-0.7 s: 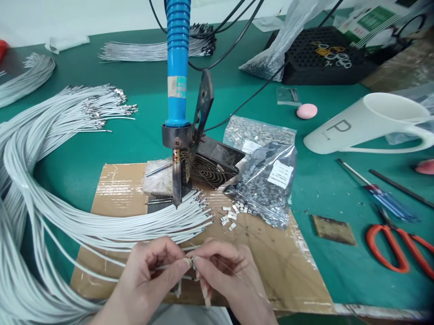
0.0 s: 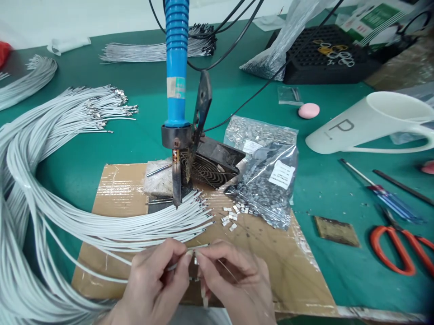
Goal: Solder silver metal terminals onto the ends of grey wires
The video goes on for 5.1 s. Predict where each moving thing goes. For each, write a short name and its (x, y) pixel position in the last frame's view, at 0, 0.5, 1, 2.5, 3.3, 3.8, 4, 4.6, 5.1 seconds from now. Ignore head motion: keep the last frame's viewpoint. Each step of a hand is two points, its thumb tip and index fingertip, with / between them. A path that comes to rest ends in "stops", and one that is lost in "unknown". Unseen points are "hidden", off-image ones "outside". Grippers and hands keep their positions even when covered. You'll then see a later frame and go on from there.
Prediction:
grey wire: (170, 268) (164, 262) (161, 260) (160, 257) (161, 256) (159, 246) (155, 239) (152, 224) (152, 220)
thin solder wire: (227, 269) (230, 277) (245, 265) (236, 273) (235, 267) (217, 236) (209, 236) (198, 227) (199, 224)
silver metal terminal: (195, 258) (194, 255) (210, 248) (198, 248) (192, 249) (192, 237) (187, 228) (180, 211) (180, 208)
left hand: (184, 253)/(185, 270) (193, 250)/(186, 259) (191, 251)/(184, 258) (190, 249)/(180, 253) (188, 250)/(181, 256) (184, 238)/(178, 247) (176, 228)/(173, 237) (175, 213)/(171, 220) (176, 210)/(172, 214)
right hand: (191, 254)/(191, 263) (196, 251)/(184, 248) (210, 241)/(205, 236) (202, 250)/(194, 245) (194, 243)/(190, 241) (221, 229)/(200, 219) (214, 228)/(206, 236) (199, 224)/(199, 240) (200, 218)/(203, 235)

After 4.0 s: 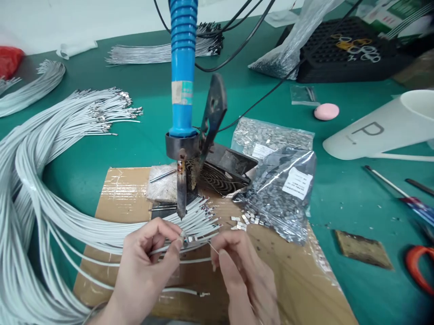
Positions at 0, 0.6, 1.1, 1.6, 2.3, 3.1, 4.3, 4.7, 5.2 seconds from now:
grey wire: (158, 251) (150, 230) (150, 225) (150, 225) (149, 226) (149, 228) (150, 230) stops
thin solder wire: (216, 251) (204, 241) (205, 238) (204, 238) (203, 239) (205, 236) (205, 236) (204, 235) (208, 242)
silver metal terminal: (192, 239) (184, 222) stops
left hand: (180, 239)/(177, 250) (179, 224)/(175, 231) (180, 220)/(176, 225) (177, 220)/(173, 226) (178, 222)/(174, 226) (178, 222)/(173, 227) (177, 221)/(173, 227) stops
right hand: (222, 242)/(212, 250) (205, 237)/(205, 256) (206, 230)/(210, 251) (205, 231)/(208, 252) (204, 230)/(206, 251) (204, 231)/(205, 252) (202, 230)/(204, 251) stops

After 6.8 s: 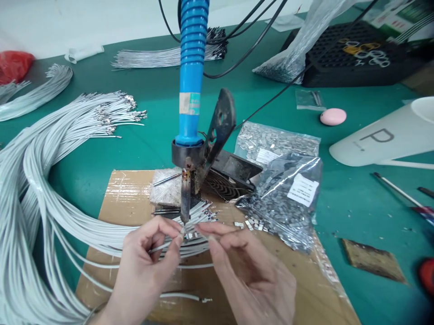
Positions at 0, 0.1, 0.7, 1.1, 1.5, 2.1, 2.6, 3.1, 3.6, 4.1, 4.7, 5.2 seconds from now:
grey wire: (157, 249) (163, 267) (177, 299) stops
grey wire: (191, 266) (191, 266) (192, 272) (129, 289) (164, 272) (166, 266) (167, 266) (167, 276) (165, 278) (164, 267) (166, 270) (167, 270)
thin solder wire: (220, 246) (249, 287) (306, 297) (291, 295) (285, 309) (236, 302) (235, 296) (237, 292) (229, 304) (248, 303) (247, 303) (245, 297)
silver metal terminal: (191, 236) (198, 260) (206, 291) stops
silver metal terminal: hidden hidden hidden (243, 247) (229, 253) (191, 264) (194, 267) (199, 277) (194, 269) (206, 261) (197, 258) (196, 261)
left hand: (180, 235)/(178, 247) (181, 260)/(182, 273) (164, 271)/(174, 268) outside (192, 261)/(186, 285) (188, 259)/(173, 273) (189, 260)/(176, 275) (193, 261)/(183, 277) (194, 254)/(187, 272) (196, 257)/(186, 259) (196, 263)/(187, 265) (193, 262)/(187, 270)
right hand: (213, 237)/(216, 253) (259, 232)/(253, 241) (259, 245)/(257, 244) (245, 248)/(247, 250) (230, 254)/(229, 252) (195, 264)/(186, 260) (195, 265)/(189, 266) (197, 271)/(192, 285) (199, 264)/(189, 270) (209, 259)/(206, 261) (203, 256)/(197, 254) (201, 256)/(194, 254)

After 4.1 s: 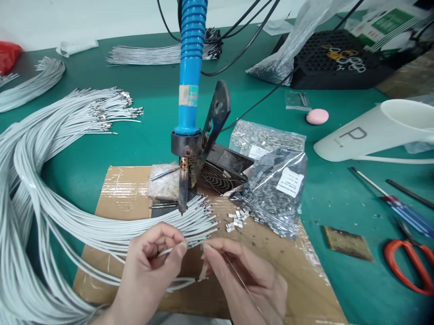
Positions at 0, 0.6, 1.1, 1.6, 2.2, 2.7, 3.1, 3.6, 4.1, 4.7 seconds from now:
grey wire: (163, 253) (165, 255) (165, 255) (164, 246) (157, 231) (157, 226) stops
thin solder wire: (241, 282) (240, 282) (239, 277) (218, 240) (198, 234) (201, 229) stops
silver metal terminal: (203, 247) (195, 245) (193, 249) (197, 238) (186, 218) stops
left hand: (193, 245)/(184, 248) (193, 250)/(185, 252) (191, 249)/(185, 256) (188, 241)/(183, 248) (177, 219)/(176, 229) (178, 215)/(175, 223) stops
right hand: (205, 247)/(203, 247) (200, 244)/(194, 241) (198, 244)/(192, 241) (224, 233)/(209, 222) (203, 232)/(203, 246) (202, 224)/(207, 243) (201, 224)/(205, 242) stops

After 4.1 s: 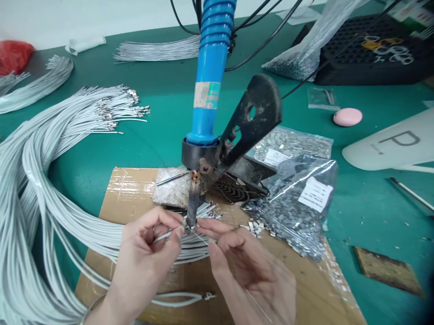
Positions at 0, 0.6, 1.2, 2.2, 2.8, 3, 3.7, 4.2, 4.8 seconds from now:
thin solder wire: (212, 244) (213, 244) (216, 246) (240, 285) (240, 282) stops
right hand: (210, 239)/(213, 262) (210, 238)/(214, 262) (207, 239)/(212, 260) (206, 237)/(212, 262) (205, 237)/(210, 260) (204, 238)/(207, 257) (204, 239)/(206, 254) stops

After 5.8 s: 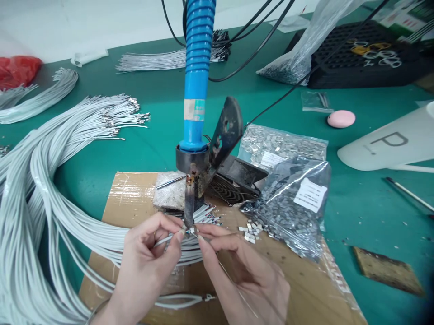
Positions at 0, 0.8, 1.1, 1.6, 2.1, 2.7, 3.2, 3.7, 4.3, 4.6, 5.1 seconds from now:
grey wire: (161, 241) (162, 257) (161, 272) (161, 283) outside hidden hidden hidden hidden hidden hidden
grey wire: hidden hidden hidden hidden (115, 271) (124, 277) (125, 280) (122, 277) (124, 280) stops
thin solder wire: (231, 280) (243, 290) (237, 295) (239, 302) (334, 308) (294, 313) (281, 312) (262, 306) (246, 318) (247, 322) (238, 316)
silver metal terminal: (192, 230) (193, 247) (193, 258) (195, 265) hidden hidden hidden hidden hidden hidden hidden
silver metal terminal: hidden hidden hidden hidden hidden (241, 243) (238, 235) (215, 263) (201, 297) (202, 301) (201, 310)
left hand: (181, 228)/(181, 240) (182, 243)/(180, 258) (186, 259)/(181, 270) (186, 271)/(181, 275) (158, 275)/(170, 268) (158, 318)/(165, 317) (196, 264)/(189, 276) (189, 265)/(192, 258) (192, 274)/(181, 290) (194, 279)/(182, 291) (197, 293)/(182, 305)
right hand: (201, 239)/(203, 253) (212, 242)/(207, 252) (204, 252)/(202, 268) (202, 257)/(202, 275) (350, 277)/(278, 262) (248, 248)/(244, 244) (244, 243)/(240, 243) (220, 263)/(215, 267) (198, 282)/(187, 275) (200, 287)/(190, 280) (190, 312)/(195, 314)

